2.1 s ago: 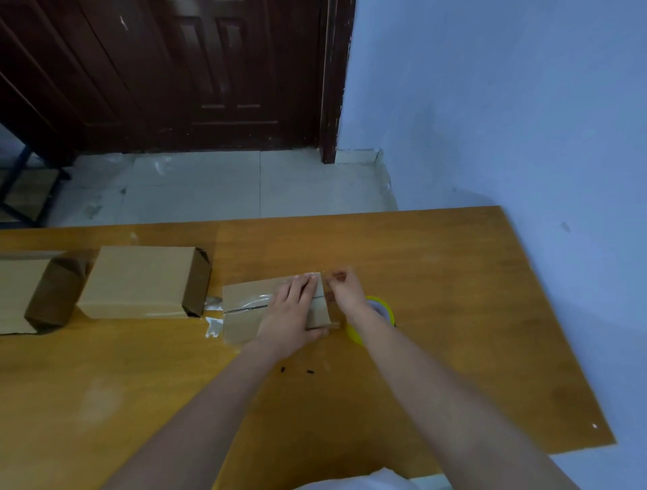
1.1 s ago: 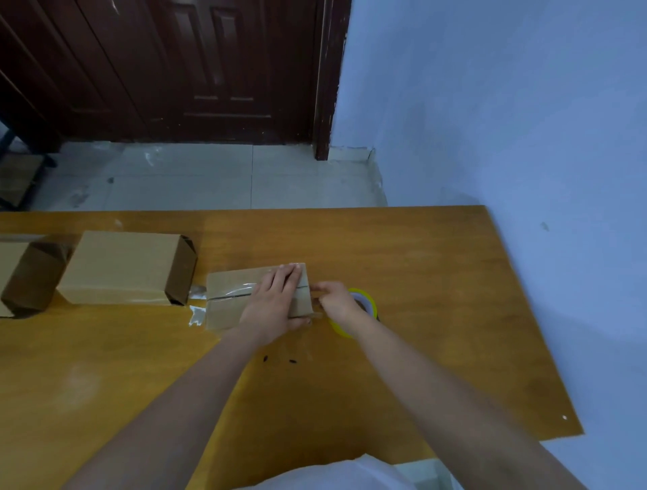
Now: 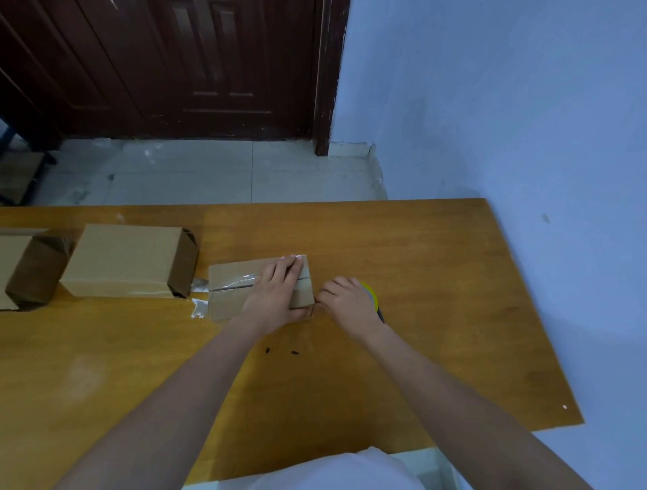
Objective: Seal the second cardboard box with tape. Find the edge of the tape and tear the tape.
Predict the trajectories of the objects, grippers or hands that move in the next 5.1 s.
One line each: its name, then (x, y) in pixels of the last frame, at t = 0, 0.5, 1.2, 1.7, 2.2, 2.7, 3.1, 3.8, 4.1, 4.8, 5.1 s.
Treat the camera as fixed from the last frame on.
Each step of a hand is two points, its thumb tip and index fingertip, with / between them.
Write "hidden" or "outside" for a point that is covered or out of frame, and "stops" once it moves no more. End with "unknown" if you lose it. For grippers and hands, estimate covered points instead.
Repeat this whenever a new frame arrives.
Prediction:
small taped cardboard box: (260, 289) (259, 290) (259, 292) (262, 289) (261, 288) (253, 287) (249, 286) (244, 283) stops
yellow tape roll: (362, 301) (362, 301) (362, 301) (362, 301) (362, 301) (353, 304) (349, 297) (337, 240) (330, 235) (324, 235) (324, 237)
left hand: (315, 307)/(298, 252) (312, 311)/(298, 255) (243, 278)/(209, 257) (243, 264)/(220, 255) (302, 277)/(283, 240) (300, 289)/(287, 240) (305, 271)/(304, 242) (335, 254)/(327, 229) (325, 245)/(323, 222) (317, 247)/(316, 223) (314, 249)/(317, 228)
right hand: (319, 302)/(324, 307) (317, 291)/(318, 294) (293, 264)/(300, 241) (294, 278)/(303, 282) (263, 325)/(268, 334) (350, 319)/(348, 310) (348, 309)/(344, 293) (338, 255)/(327, 239) (328, 245)/(319, 230) (321, 247)/(314, 234) (318, 250)/(315, 240)

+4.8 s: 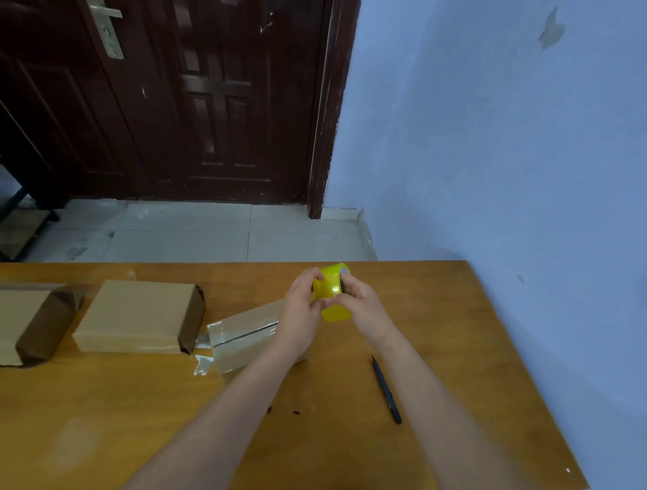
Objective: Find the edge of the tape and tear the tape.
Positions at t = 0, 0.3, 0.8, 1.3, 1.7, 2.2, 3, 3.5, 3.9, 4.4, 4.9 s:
yellow tape roll: (334, 292) (334, 293) (340, 263) (339, 238) (340, 237) (342, 228) (347, 240) (353, 228) (353, 225) (357, 223) (365, 224)
left hand: (324, 302)/(325, 281) (322, 305)/(326, 286) (346, 282)/(348, 272) (352, 248)/(354, 254) (353, 239)/(369, 235) (360, 228)/(381, 227) (363, 234)/(380, 234) (368, 220)/(380, 217) (372, 214)/(385, 216) (376, 215)/(385, 220) (383, 215)/(382, 230)
right hand: (330, 302)/(323, 291) (328, 305)/(323, 296) (341, 282)/(358, 244) (358, 248)/(356, 236) (362, 221)/(360, 230) (370, 201)/(360, 209) (374, 218)/(363, 223) (376, 200)/(366, 205) (383, 192)/(371, 202) (388, 184)/(376, 203) (398, 181)/(389, 201)

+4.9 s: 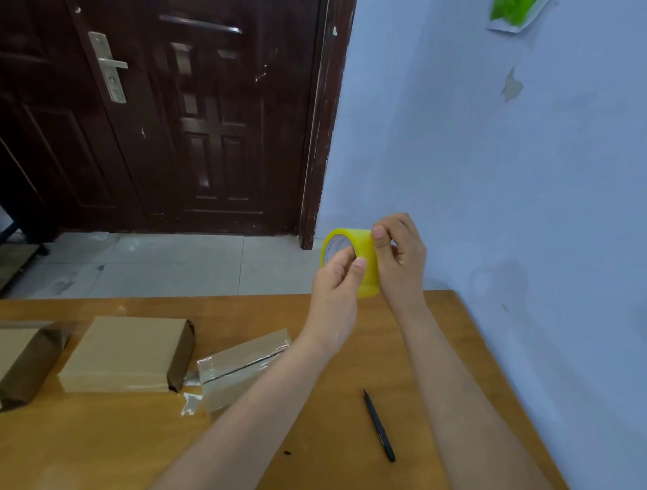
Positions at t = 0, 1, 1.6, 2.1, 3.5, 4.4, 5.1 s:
yellow tape roll: (350, 262) (332, 235) (329, 240) (329, 244) (337, 244) (292, 312) (256, 352)
left hand: (366, 253)/(366, 266) (353, 246)/(365, 224) (351, 255)/(363, 225) (348, 257)/(361, 240) (344, 251)/(364, 233) (291, 280)/(279, 296) (271, 311)/(252, 326)
right hand: (379, 222)/(372, 240) (363, 223)/(352, 222) (354, 232)/(349, 226) (354, 239)/(351, 237) (361, 232)/(355, 223) (302, 306)/(280, 277) (278, 346)/(260, 311)

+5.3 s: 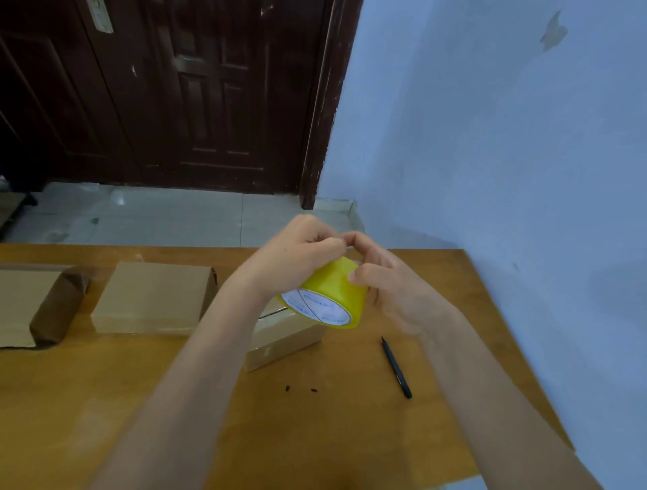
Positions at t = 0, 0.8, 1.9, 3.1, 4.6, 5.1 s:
yellow tape roll: (326, 292) (384, 277) (412, 291) (410, 292) (464, 209) (473, 217)
left hand: (345, 252)/(319, 267) (385, 269)/(374, 280) (406, 282)/(399, 294) (403, 287)/(400, 297) (423, 208)/(433, 219) (432, 199)/(431, 209)
right hand: (347, 282)/(322, 252) (392, 265)/(377, 262) (419, 280)/(410, 279) (416, 282)/(405, 281) (457, 213)/(446, 199) (474, 214)/(463, 186)

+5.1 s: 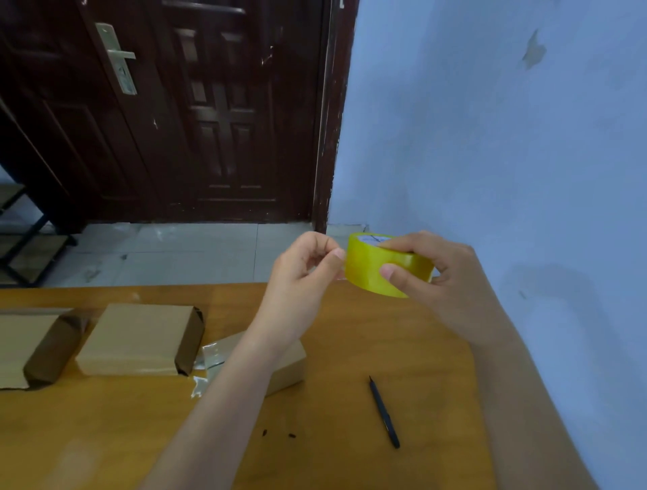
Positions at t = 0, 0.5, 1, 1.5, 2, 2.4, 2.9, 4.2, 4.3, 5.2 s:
yellow tape roll: (388, 265) (399, 276) (376, 295) (381, 309) (385, 309) (386, 296) (380, 300) (374, 311) (371, 312) (377, 275)
left hand: (350, 247)/(346, 258) (369, 269)/(361, 268) (354, 291)/(363, 290) (365, 311)/(356, 317) (366, 315)/(368, 320) (373, 311)/(368, 301) (359, 313)/(363, 305) (358, 317)/(367, 315) (361, 315)/(364, 314) (347, 262)/(343, 268)
right hand: (383, 263)/(375, 234) (393, 273)/(382, 261) (377, 286)/(363, 271) (385, 293)/(367, 282) (390, 291)/(371, 282) (387, 275)/(369, 268) (377, 283)/(361, 271) (375, 287)/(357, 280) (368, 291)/(354, 281) (372, 269)/(366, 251)

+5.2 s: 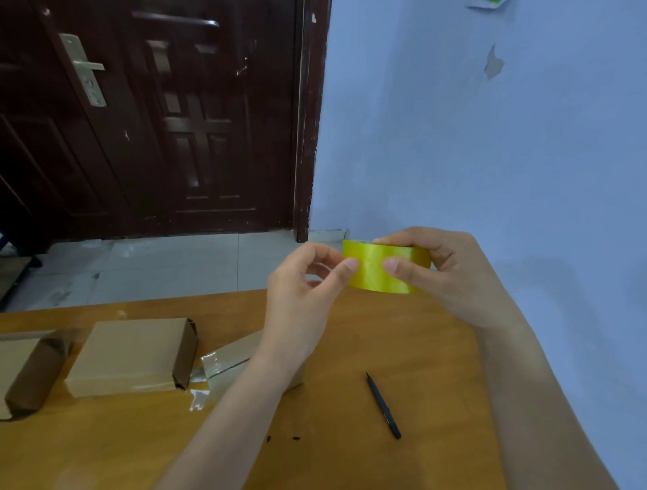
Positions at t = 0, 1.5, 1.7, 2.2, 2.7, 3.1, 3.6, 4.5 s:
yellow tape roll: (385, 267) (361, 282) (358, 280) (366, 279) (374, 287) (371, 286) (363, 283) (377, 291)
left hand: (356, 257)/(352, 262) (328, 280)/(324, 292) (324, 278)/(320, 290) (333, 269)/(333, 278) (339, 280)/(340, 293) (336, 282)/(335, 298) (325, 281)/(324, 295) (343, 282)/(342, 287)
right hand: (382, 260)/(374, 245) (344, 285)/(335, 265) (339, 285)/(334, 268) (351, 277)/(341, 254) (359, 285)/(348, 267) (351, 285)/(344, 269) (346, 283)/(340, 274) (368, 279)/(362, 273)

